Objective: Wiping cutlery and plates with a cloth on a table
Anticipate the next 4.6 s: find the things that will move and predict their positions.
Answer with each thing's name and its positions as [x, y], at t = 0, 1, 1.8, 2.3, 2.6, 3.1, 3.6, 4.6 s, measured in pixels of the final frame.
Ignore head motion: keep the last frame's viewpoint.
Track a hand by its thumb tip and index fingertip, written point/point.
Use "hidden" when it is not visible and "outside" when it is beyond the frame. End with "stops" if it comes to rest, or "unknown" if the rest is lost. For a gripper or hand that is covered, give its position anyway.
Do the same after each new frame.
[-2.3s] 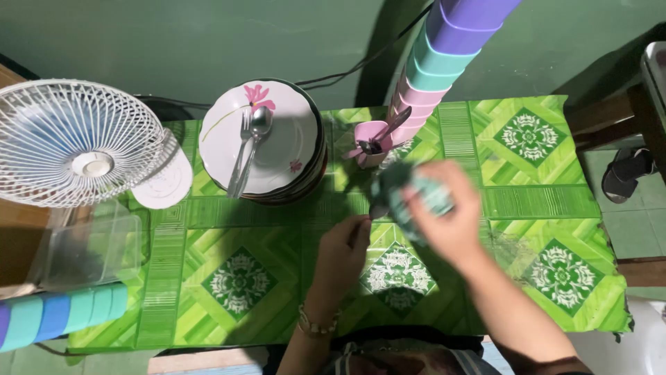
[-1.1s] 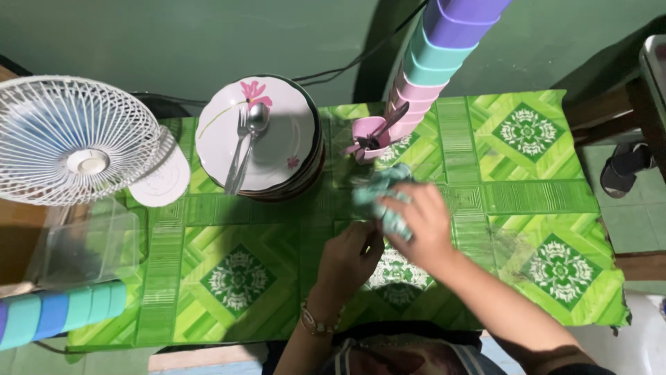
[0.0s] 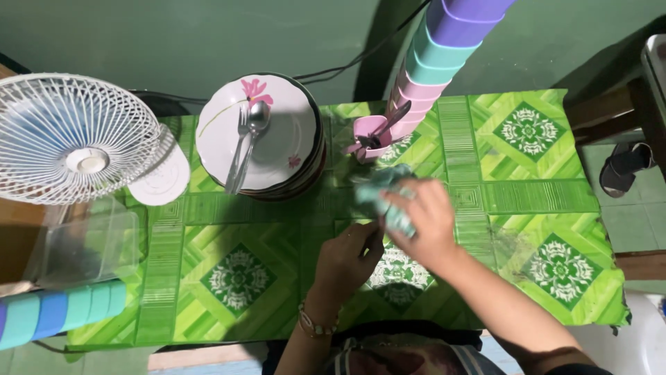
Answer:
metal spoon: [375, 233] [373, 238] [369, 224] [367, 217] [364, 216] [365, 218] [365, 212] [364, 199]
left hand: [383, 234]/[380, 227] [386, 238]/[380, 229] [353, 223]/[369, 226] [354, 224]/[365, 229] [351, 222]/[363, 228] [356, 221]/[368, 227] [355, 220]/[368, 225] [351, 221]/[363, 225]
right hand: [381, 214]/[385, 197] [384, 210]/[390, 198] [380, 222]/[389, 210] [388, 200]/[395, 189] [385, 202]/[388, 192] [382, 207]/[382, 196] [385, 207]/[385, 197] [372, 218]/[373, 210]

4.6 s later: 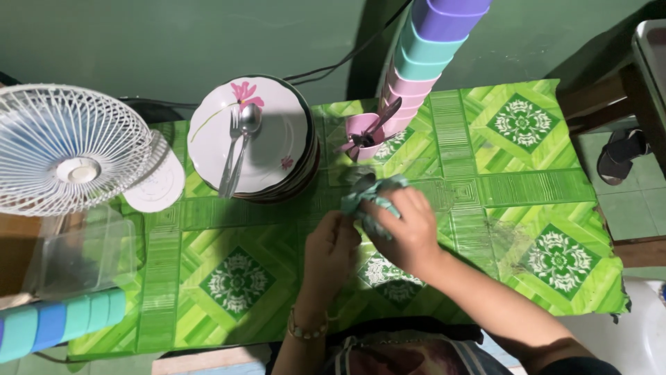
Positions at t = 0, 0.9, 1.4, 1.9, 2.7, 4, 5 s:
teal cloth: [373, 202] [379, 217] [391, 192] [384, 203] [386, 194] [366, 210] [370, 214]
metal spoon: [356, 198] [364, 202] [360, 224] [358, 225] [357, 211] [348, 197] [354, 195]
left hand: [344, 221]/[357, 224] [364, 235]/[355, 232] [364, 234]/[359, 229] [363, 235]/[358, 232] [345, 222]/[355, 225] [339, 220]/[349, 227] [344, 220]/[356, 222]
right hand: [365, 217]/[366, 209] [371, 228]/[373, 218] [379, 189]/[382, 182] [374, 201]/[374, 193] [373, 195]/[378, 187] [355, 215]/[355, 208] [361, 220]/[361, 211]

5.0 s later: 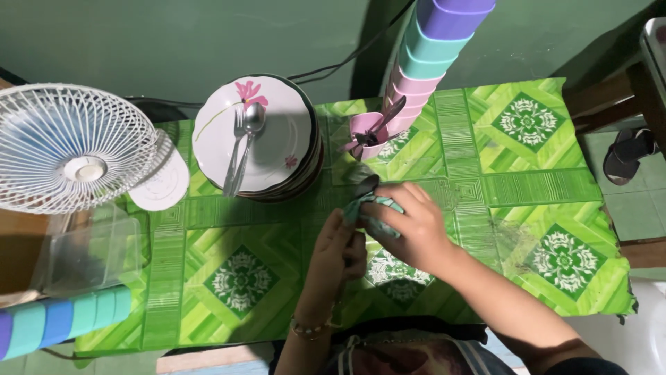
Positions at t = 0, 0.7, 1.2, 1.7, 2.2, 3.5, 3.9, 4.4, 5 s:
teal cloth: [375, 214] [381, 212] [390, 204] [384, 206] [400, 192] [383, 203] [383, 195] [393, 184] [385, 187]
metal spoon: [358, 195] [365, 194] [362, 213] [364, 235] [373, 218] [358, 216] [360, 214] [361, 208] [356, 207]
left hand: [349, 219]/[361, 222] [356, 220]/[366, 221] [358, 222]/[368, 226] [376, 232]/[368, 234] [380, 234]/[372, 236] [364, 218]/[362, 213] [362, 217]/[362, 211] [361, 219]/[361, 209] [355, 217]/[353, 210]
right hand: [366, 220]/[365, 210] [371, 217]/[371, 208] [383, 204]/[382, 195] [378, 224]/[376, 209] [386, 185]/[394, 182] [380, 207]/[380, 198] [377, 193]/[382, 186] [381, 185]/[386, 178] [374, 189]/[378, 182]

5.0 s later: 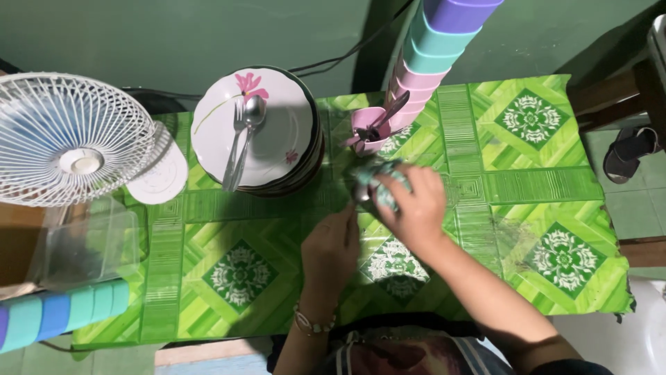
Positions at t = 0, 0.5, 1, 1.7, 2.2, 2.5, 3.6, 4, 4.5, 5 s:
teal cloth: [384, 185] [386, 183] [371, 203] [377, 199] [380, 191] [373, 195] [381, 209] [389, 203] [392, 201] [376, 219]
metal spoon: [355, 205] [356, 206] [350, 212] [354, 213] [347, 211] [347, 213] [354, 214] [365, 223] [367, 223] [365, 200]
left hand: [354, 215]/[352, 209] [357, 213]/[355, 210] [353, 215]/[349, 211] [356, 215]/[354, 212] [347, 214]/[345, 207] [348, 213]/[346, 205] [352, 228]/[359, 228] [358, 237]/[364, 237] [363, 236]/[368, 238] [357, 236]/[364, 239]
right hand: [374, 187]/[378, 180] [371, 186]/[379, 180] [364, 209]/[362, 199] [368, 204]/[369, 196] [372, 195]/[376, 185] [368, 200]/[370, 191] [371, 209]/[375, 203] [380, 194]/[382, 188] [381, 190]/[385, 184] [364, 226]/[369, 214]

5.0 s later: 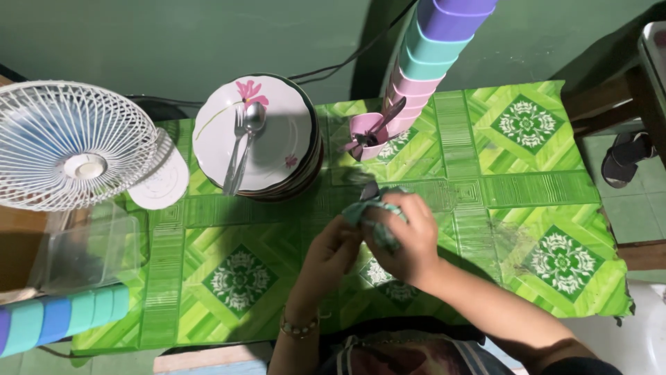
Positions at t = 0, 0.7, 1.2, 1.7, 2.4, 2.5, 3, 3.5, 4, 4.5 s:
teal cloth: [376, 219] [385, 199] [375, 204] [385, 186] [381, 185] [377, 193] [381, 191] [387, 198] [390, 188] [371, 208]
metal spoon: [364, 200] [353, 211] [354, 218] [353, 210] [353, 211] [351, 212] [347, 215] [371, 220] [372, 222] [349, 232]
left hand: [357, 236]/[364, 239] [356, 219]/[355, 211] [359, 225]/[355, 218] [358, 218]/[356, 209] [357, 219]/[355, 208] [356, 220]/[352, 212] [355, 220]/[352, 211] [361, 234]/[371, 235] [365, 238]/[375, 236] [359, 238]/[362, 233]
right hand: [364, 226]/[369, 214] [378, 199]/[379, 190] [366, 205]/[370, 200] [377, 186]/[384, 183] [370, 186]/[374, 182] [362, 200]/[360, 193] [376, 189]/[376, 183] [376, 197]/[381, 191] [379, 184]/[385, 176] [359, 221]/[363, 206]

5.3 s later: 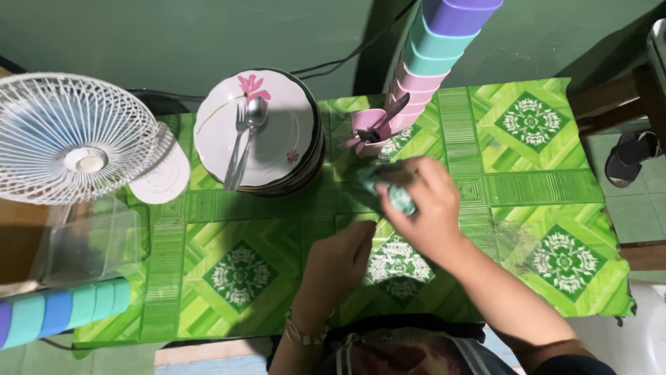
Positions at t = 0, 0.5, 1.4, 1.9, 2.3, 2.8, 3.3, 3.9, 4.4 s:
teal cloth: [388, 189] [381, 189] [395, 197] [403, 202] [379, 197] [380, 198] [376, 203] [371, 211] [418, 205]
metal spoon: [376, 221] [356, 208] [382, 218] [376, 156] [371, 153] [364, 151] [357, 148] stops
metal spoon: [250, 140] [250, 140] [250, 140] [250, 140] [250, 140] [250, 140] [251, 138] [297, 142] [370, 194]
left hand: [372, 241]/[374, 233] [358, 219]/[354, 209] [376, 235]/[381, 225] [369, 164]/[370, 155] [387, 121]/[383, 129] [379, 113]/[373, 118] [255, 143]/[243, 144] [304, 146]/[301, 144] [368, 206]/[379, 196]
right hand: [381, 183]/[390, 180] [372, 186]/[378, 183] [387, 174]/[389, 184] [411, 164]/[408, 171] [371, 197]/[375, 197] [372, 201]/[377, 201] [369, 203]/[374, 202] [376, 238]/[381, 202] [421, 215]/[430, 174]

